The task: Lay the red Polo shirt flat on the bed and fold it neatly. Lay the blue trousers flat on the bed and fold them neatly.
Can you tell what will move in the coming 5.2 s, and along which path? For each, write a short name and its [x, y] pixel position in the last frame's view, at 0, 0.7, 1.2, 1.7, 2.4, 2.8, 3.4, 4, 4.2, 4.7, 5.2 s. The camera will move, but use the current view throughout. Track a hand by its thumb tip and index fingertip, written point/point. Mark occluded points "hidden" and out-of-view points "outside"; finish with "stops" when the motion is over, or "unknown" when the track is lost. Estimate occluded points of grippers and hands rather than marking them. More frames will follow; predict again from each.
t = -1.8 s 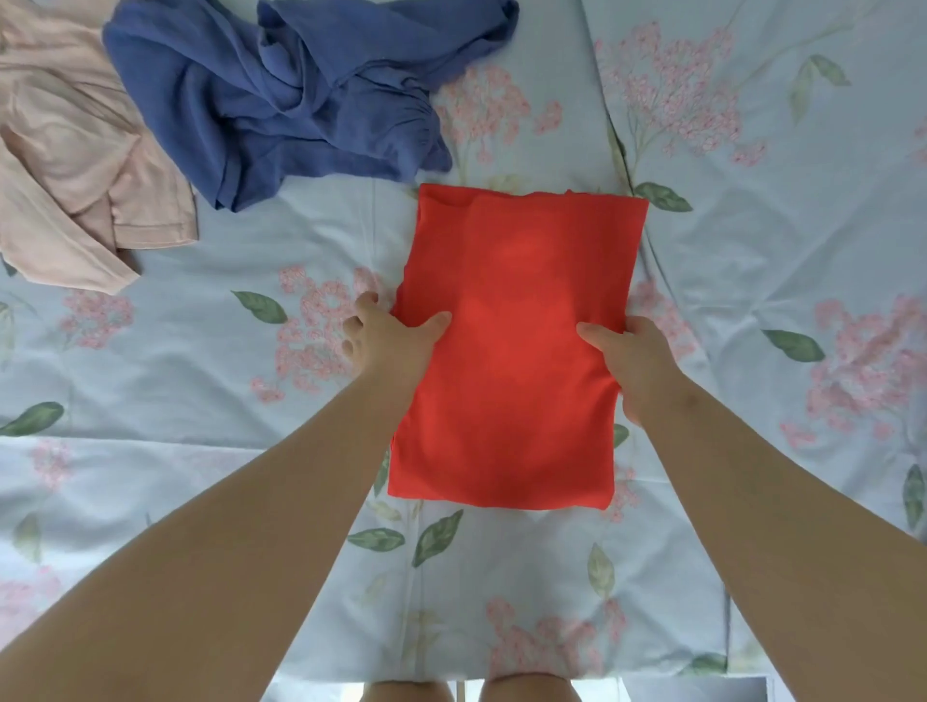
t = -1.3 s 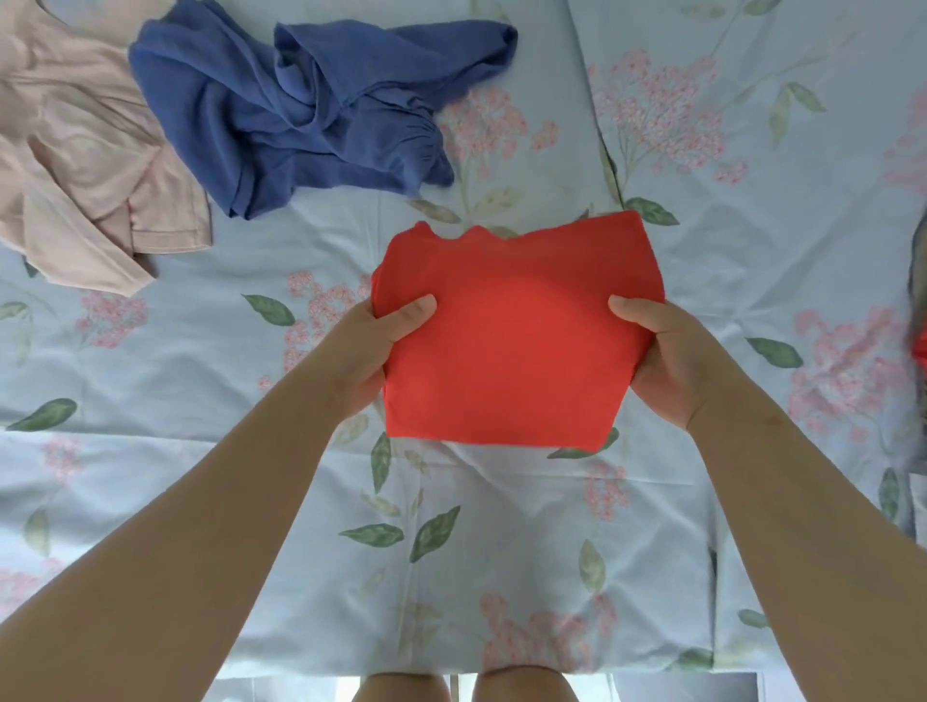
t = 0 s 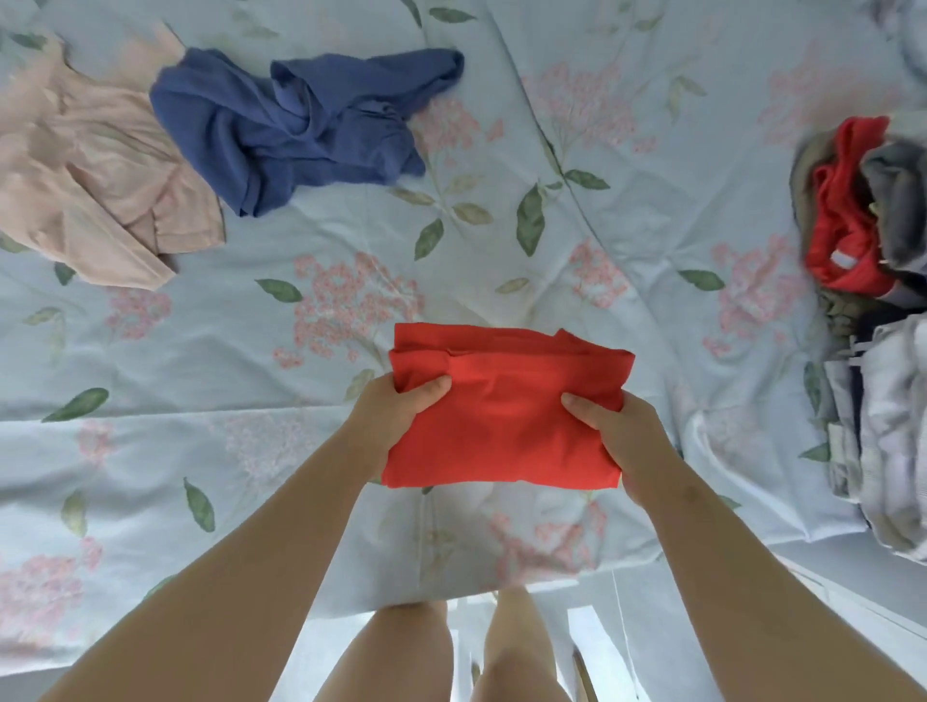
red polo shirt: [507, 410] outside outside outside hidden hidden hidden hidden hidden hidden hidden
blue trousers: [297, 127] [297, 127] [297, 127] [297, 127] [297, 127] [297, 127] [303, 127] outside outside [489, 110] [399, 179]
left hand: [459, 374]/[441, 376] [870, 308]/[818, 313] outside outside [360, 361]/[363, 338] [267, 266]/[274, 249] [306, 287]/[291, 252] outside unknown
right hand: [558, 394]/[570, 393] outside outside outside [479, 324]/[486, 289] [370, 236]/[375, 203] [403, 159]/[390, 147] outside unknown

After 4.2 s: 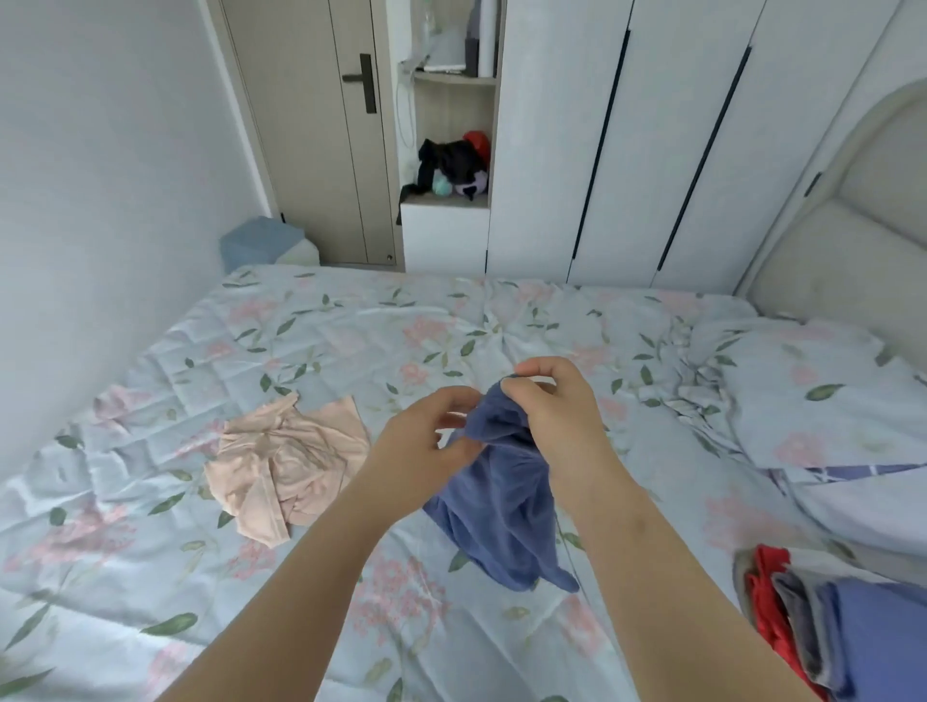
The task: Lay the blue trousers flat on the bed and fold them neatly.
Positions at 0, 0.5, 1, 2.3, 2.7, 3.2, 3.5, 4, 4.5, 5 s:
blue trousers: [501, 489] [489, 556] [461, 568] [461, 532] [461, 366] [467, 188] [479, 260] [459, 321] [460, 368] [456, 385]
left hand: [479, 432]/[493, 403] [481, 444]/[474, 461] [430, 418]/[440, 454] [433, 412]/[433, 441] [358, 96]/[396, 101] outside outside [284, 34]/[284, 48] [408, 165]/[395, 170] [464, 184]/[445, 153]
right hand: [508, 378]/[511, 365] [496, 455]/[493, 449] [481, 491]/[477, 491] [499, 431]/[496, 427] [539, 129]/[586, 153] outside outside [628, 61]/[630, 71] [530, 152]/[557, 154] [505, 153]/[472, 142]

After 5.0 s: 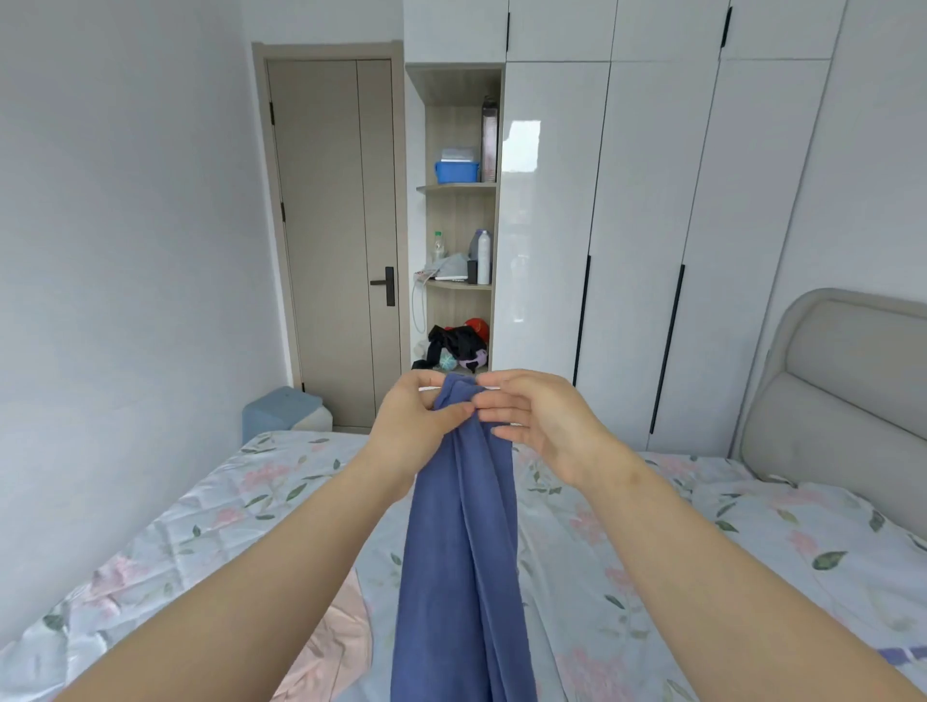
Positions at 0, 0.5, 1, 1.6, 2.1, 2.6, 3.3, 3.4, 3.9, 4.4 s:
blue trousers: [463, 550] [447, 535] [479, 545] [474, 524] [513, 532] [496, 555] [503, 451] [508, 425] [512, 457] outside
left hand: [469, 402]/[457, 384] [435, 371]/[445, 373] [407, 376]/[409, 386] [449, 378]/[439, 356] [417, 338]/[421, 340] [430, 384]/[438, 390] [455, 302]/[456, 291] [452, 264]/[451, 253] [439, 357]/[441, 340] [421, 663]/[423, 660]
right hand: [494, 386]/[474, 381] [477, 455]/[471, 445] [512, 445]/[502, 411] [575, 321]/[555, 329] [552, 360]/[563, 354] [565, 376]/[571, 395] [529, 320]/[537, 301] [541, 287]/[544, 264] [572, 374]/[564, 356] [566, 685]/[557, 691]

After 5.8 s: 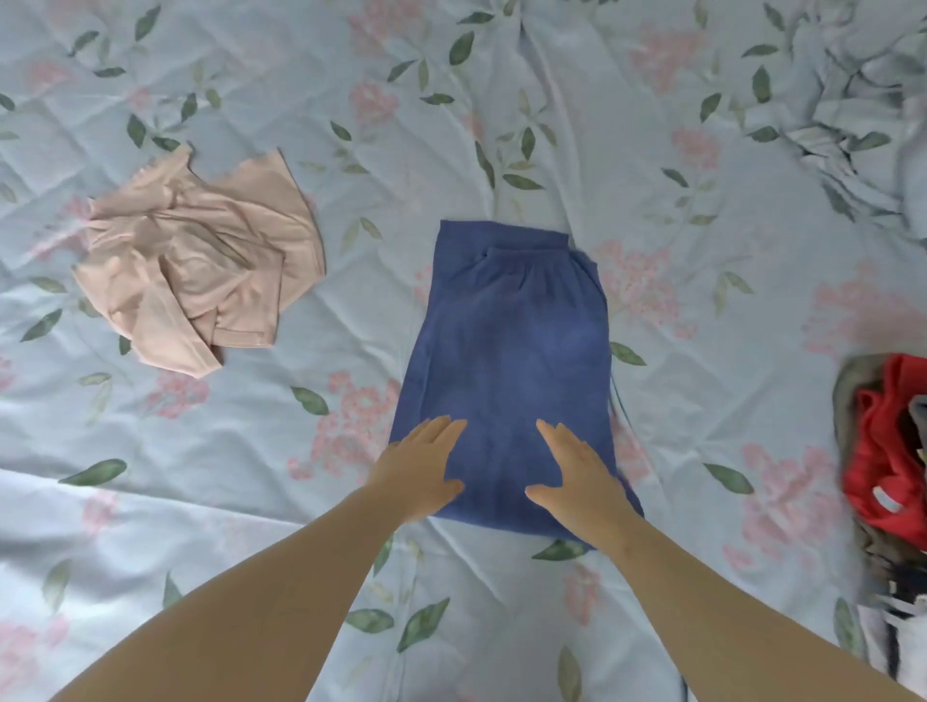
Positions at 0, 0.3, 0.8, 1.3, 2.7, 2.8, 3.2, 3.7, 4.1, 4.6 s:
blue trousers: [510, 379] [510, 379] [503, 407] [502, 524] [499, 504] [506, 532] outside hidden outside outside
left hand: [463, 471]/[464, 407] [442, 522]/[457, 455] [419, 507]/[431, 510] [428, 522]/[405, 541] [426, 447]/[422, 435] [424, 456]/[422, 443] [568, 545]/[566, 493] outside outside outside
right hand: [527, 480]/[536, 414] [536, 533]/[534, 465] [568, 537]/[557, 539] [589, 554]/[593, 574] [570, 485]/[568, 466] [588, 504]/[581, 481] [854, 686]/[851, 634] outside outside outside

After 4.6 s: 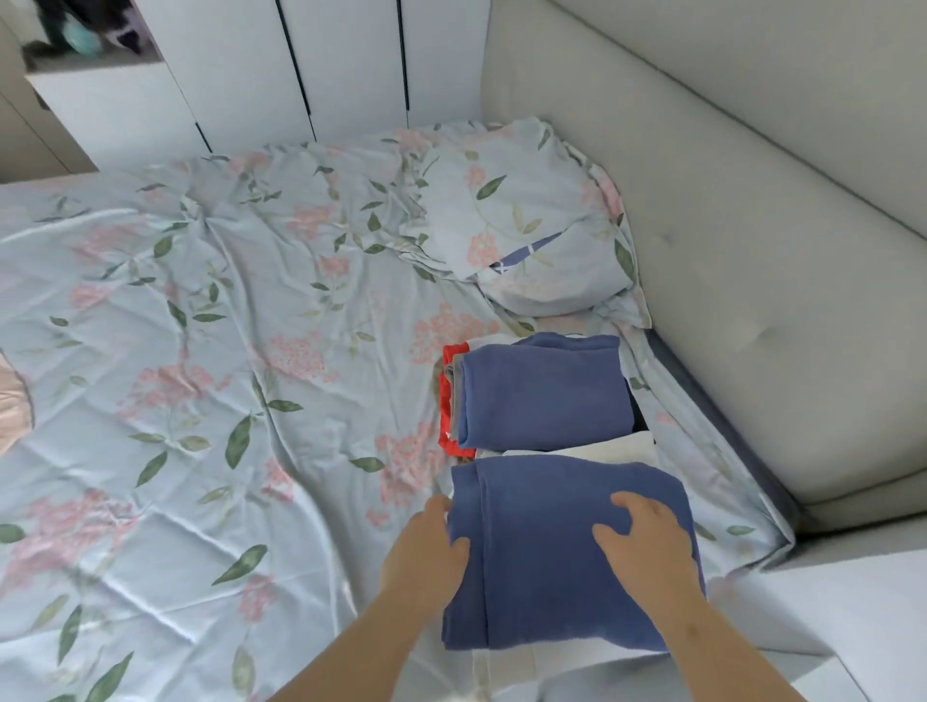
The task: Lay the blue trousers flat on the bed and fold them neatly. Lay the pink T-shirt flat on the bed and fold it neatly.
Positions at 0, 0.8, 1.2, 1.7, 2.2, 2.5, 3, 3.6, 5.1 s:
blue trousers: [565, 553] [262, 592] hidden hidden hidden hidden hidden hidden hidden
pink T-shirt: [12, 405] [12, 405] [12, 405] [12, 405] [12, 405] [12, 405] outside outside outside
left hand: [462, 528]/[452, 498] outside outside outside outside outside outside outside outside
right hand: [598, 521]/[609, 488] outside/[8, 493] outside outside outside outside outside outside unknown

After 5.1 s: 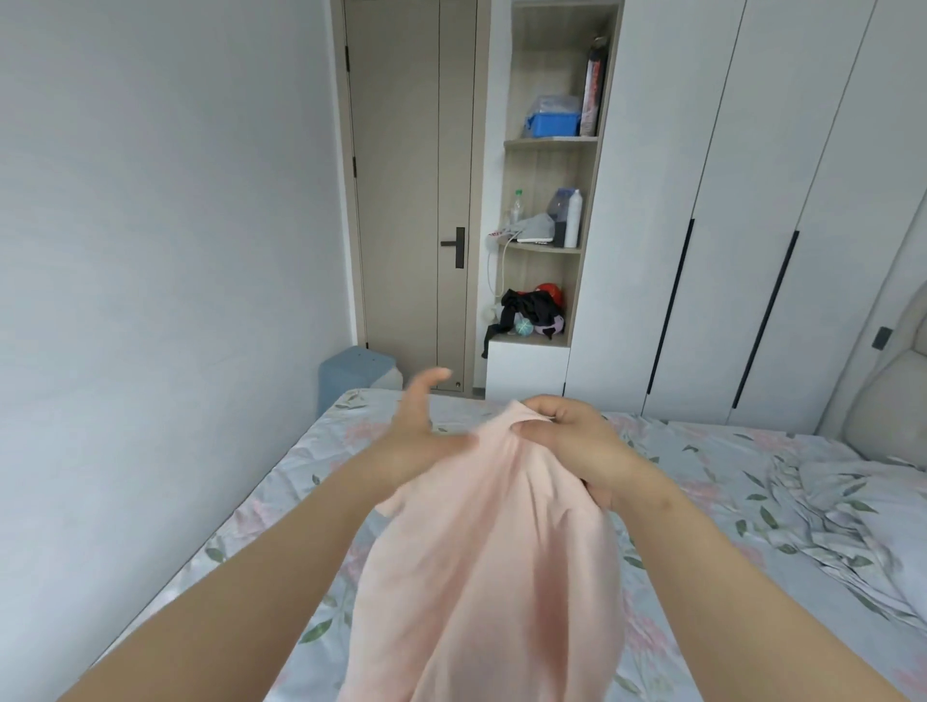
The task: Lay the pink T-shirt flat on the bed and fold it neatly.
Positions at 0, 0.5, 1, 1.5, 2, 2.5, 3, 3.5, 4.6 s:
pink T-shirt: [492, 572] [487, 540] [534, 519] [504, 559] [502, 534] [460, 571] [506, 554] [489, 563] [495, 600]
left hand: [468, 433]/[456, 379] [462, 397]/[466, 397] [509, 470]/[515, 464] [515, 396]/[513, 414] [463, 478]/[456, 494] [516, 414]/[513, 423] [423, 447]/[431, 449] [491, 419]/[485, 410] [505, 499]/[501, 487]
right hand: [512, 428]/[505, 424] [531, 425]/[521, 432] [552, 348]/[544, 344] [508, 447]/[506, 415] [557, 385]/[549, 382] [511, 457]/[511, 456] [593, 439]/[590, 430] [522, 436]/[514, 435] [547, 449]/[537, 447]

